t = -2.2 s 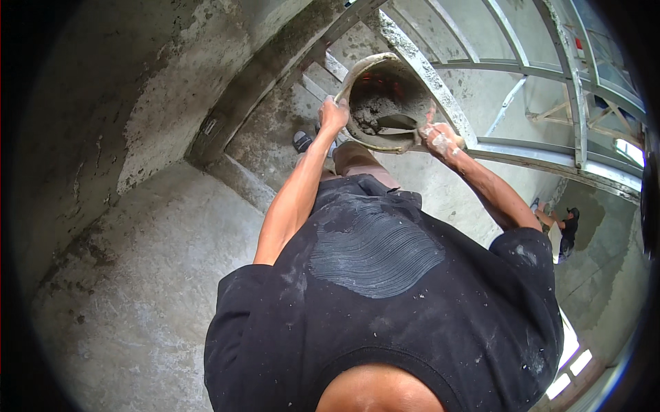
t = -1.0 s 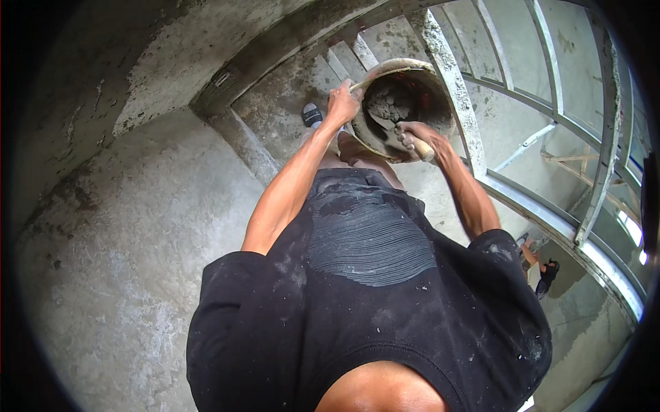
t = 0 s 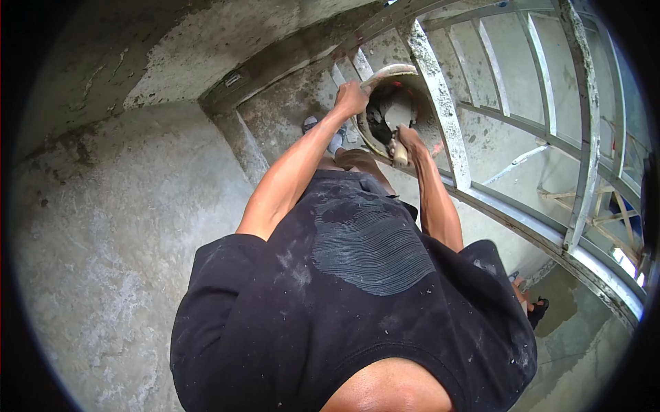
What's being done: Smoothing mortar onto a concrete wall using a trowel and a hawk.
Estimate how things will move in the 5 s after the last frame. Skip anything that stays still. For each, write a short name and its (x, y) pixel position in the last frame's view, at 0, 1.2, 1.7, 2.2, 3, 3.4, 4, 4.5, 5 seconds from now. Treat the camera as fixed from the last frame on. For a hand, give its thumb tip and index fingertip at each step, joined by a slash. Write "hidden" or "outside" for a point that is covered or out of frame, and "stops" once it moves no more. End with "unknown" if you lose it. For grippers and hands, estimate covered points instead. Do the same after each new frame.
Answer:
mortar-covered bucket: (398, 113) (386, 113) (377, 130) (273, 217) (224, 247) (217, 203) (211, 173) (199, 162) (189, 169)
wooden-handled trowel: (398, 128) (394, 129) (378, 134) (312, 151) (256, 230) (258, 185) (247, 158) (247, 142) outside
left hand: (369, 88)/(359, 86) (345, 86)/(334, 92) (375, 111)/(371, 132) (272, 184)/(279, 203) (194, 227)/(209, 237) (171, 214)/(193, 221) (172, 165)/(191, 177) (173, 151)/(185, 166) (161, 171)/(172, 187)
right hand: (397, 126)/(394, 135) (390, 143)/(403, 138) (373, 147)/(379, 144) (317, 166)/(316, 161) (273, 238)/(269, 221) (288, 205)/(287, 186) (264, 178)/(271, 163) (254, 162)/(250, 160) outside

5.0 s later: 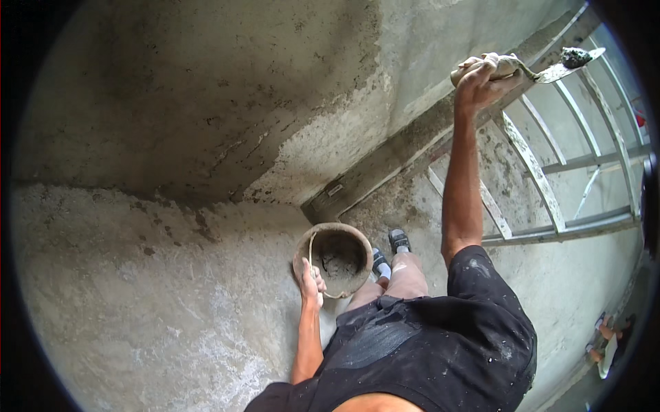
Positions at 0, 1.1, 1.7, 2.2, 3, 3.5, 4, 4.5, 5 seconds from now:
mortar-covered bucket: (334, 260) (359, 247) (364, 252) (369, 232) (369, 219) (342, 205) (317, 205) (333, 217) (359, 207)
wooden-handled trowel: (536, 74) (380, 241) (369, 275) (390, 236) (391, 233) (545, 280) (295, 130) (359, 226) (356, 222)
left hand: (302, 259)/(313, 276) (346, 242)/(347, 257) (348, 230)/(349, 253) (332, 208)/(340, 230) (356, 191)/(354, 209) (328, 181)/(323, 201) (288, 194)/(293, 207) (314, 199)/(314, 215) (351, 193)/(347, 214)
right hand: (490, 58)/(504, 56) (385, 260)/(386, 260) (383, 287)/(386, 280) (402, 265)/(407, 256) (399, 258)/(400, 264) (541, 262)/(537, 261) (292, 166)/(306, 152) (361, 242)/(369, 235) (350, 242)/(351, 239)

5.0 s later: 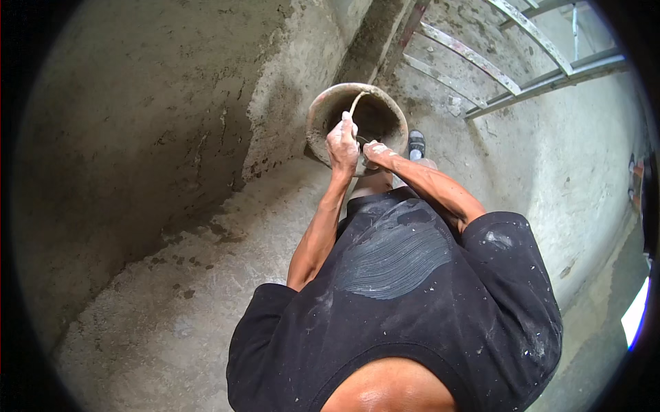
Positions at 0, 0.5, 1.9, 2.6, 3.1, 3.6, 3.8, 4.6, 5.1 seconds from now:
mortar-covered bucket: (358, 128) (353, 128) (331, 143) (331, 139) (362, 124) (367, 115) (365, 118) (336, 143) (319, 145)
wooden-handled trowel: (364, 142) (356, 154) (369, 31) (357, 129) (374, 143) (378, 145) (389, 130) (584, 153) (262, 68)
left hand: (342, 118)/(350, 140) (300, 114)/(323, 133) (284, 139)/(302, 157) (313, 124)/(318, 143) (361, 97)/(363, 120) (314, 96)/(332, 122) (310, 103)/(330, 125) (293, 129)/(306, 149) (271, 147)/(287, 160)
right hand: (368, 164)/(368, 161) (372, 162)/(374, 164) (366, 30)/(384, 26) (370, 146)/(373, 142) (375, 162)/(381, 154) (414, 162)/(413, 156) (415, 158)/(417, 149) (566, 140)/(560, 139) (277, 98)/(285, 84)

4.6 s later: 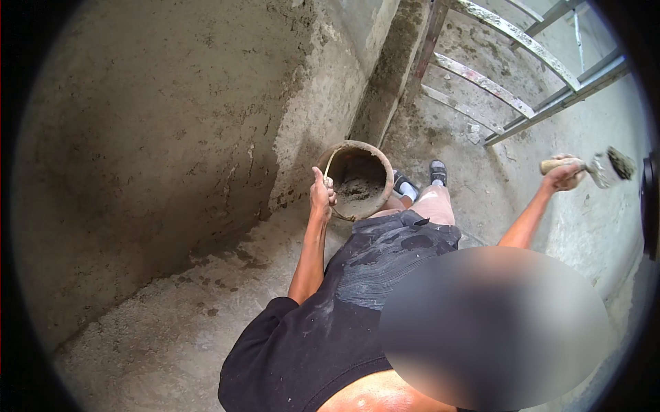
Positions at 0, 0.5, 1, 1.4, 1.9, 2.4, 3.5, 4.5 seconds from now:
mortar-covered bucket: (355, 180) (340, 182) (350, 183) (380, 164) (389, 153) (376, 161) (335, 166) (371, 167)
wooden-handled trowel: (593, 168) (283, 108) (380, 171) (386, 173) (388, 180) (456, 146) (336, 79) (390, 154)
left hand: (314, 167)/(327, 186) (295, 184)/(310, 196) (321, 171)/(328, 187) (366, 145)/(367, 159) (335, 141)/(357, 160) (320, 156)/(342, 171) (292, 160)/(311, 175) (346, 161)/(359, 181)
right hand: (575, 158)/(570, 157) (298, 137)/(305, 124) (396, 187)/(400, 178) (398, 183)/(399, 182) (404, 189)/(407, 186) (472, 176)/(466, 176) (333, 113)/(337, 106) (411, 167)/(412, 162)

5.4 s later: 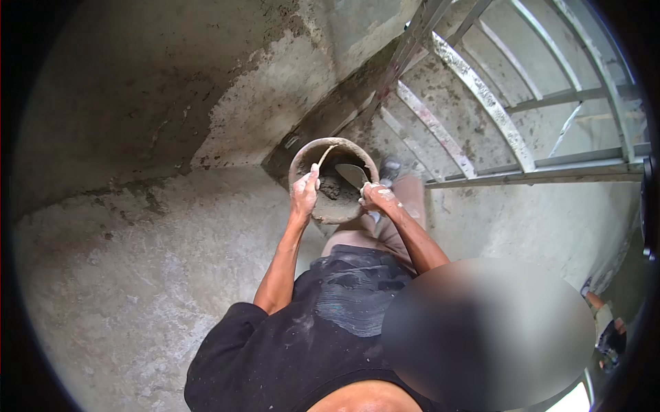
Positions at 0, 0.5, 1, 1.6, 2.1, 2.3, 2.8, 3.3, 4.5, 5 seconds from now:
mortar-covered bucket: (333, 180) (332, 189) (324, 179) (331, 179) (365, 168) (365, 171) (356, 169) (336, 170) (263, 188) (260, 200)
wooden-handled trowel: (357, 179) (351, 181) (350, 169) (356, 172) (383, 168) (389, 183) (363, 185) (358, 184) (529, 175) (255, 134)
left hand: (316, 167)/(317, 186) (313, 170)/(311, 192) (312, 160)/(312, 181) (318, 161)/(320, 178) (359, 147)/(356, 160) (366, 138)/(367, 150) (383, 150)/(394, 170) (281, 167)/(305, 179) (231, 185)/(244, 201) (222, 199)/(234, 213)
right hand: (362, 199)/(370, 193) (352, 200)/(359, 195) (356, 189)/(364, 185) (366, 178)/(369, 178) (382, 183)/(380, 177) (398, 194)/(393, 188) (385, 193)/(384, 187) (392, 193)/(393, 187) (497, 136)/(512, 151) (249, 169)/(257, 152)

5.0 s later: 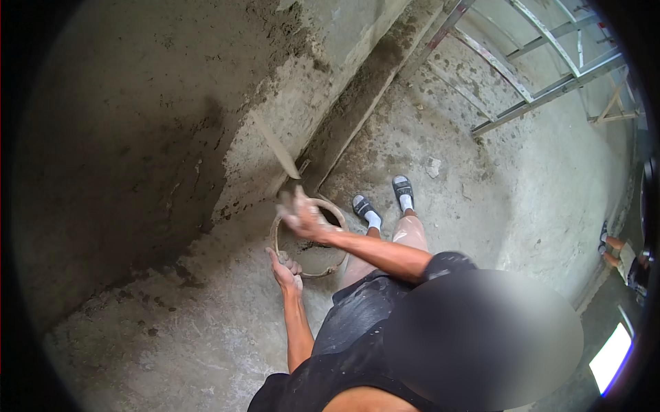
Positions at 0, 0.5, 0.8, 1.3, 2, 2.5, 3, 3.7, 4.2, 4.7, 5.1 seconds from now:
mortar-covered bucket: (310, 237) (329, 223) (333, 224) (344, 225) (324, 227) (382, 259) (476, 274) (430, 275) (408, 292) (404, 265) (386, 264)
wooden-handled trowel: (287, 165) (350, 209) (360, 217) (348, 225) (362, 193) (367, 195) (269, 177) (422, 234) (374, 224) (412, 209) (392, 214)
left hand: (267, 246)/(284, 257) (308, 219)/(314, 232) (335, 205)/(339, 216) (387, 220)/(391, 225) (291, 227)/(320, 234) (383, 284)/(388, 282) (460, 308)/(464, 294) (437, 279)/(430, 281) (365, 307)/(373, 299) (360, 238)/(381, 228) (371, 305)/(387, 277)
right hand: (290, 205)/(295, 185) (362, 222)/(364, 224) (358, 228)/(354, 225) (372, 229)/(367, 231) (399, 199)/(392, 182) (385, 178)/(366, 182) (272, 172)/(271, 181) (441, 220)/(423, 220) (394, 232)/(387, 231) (418, 188)/(407, 189) (413, 182)/(392, 179)

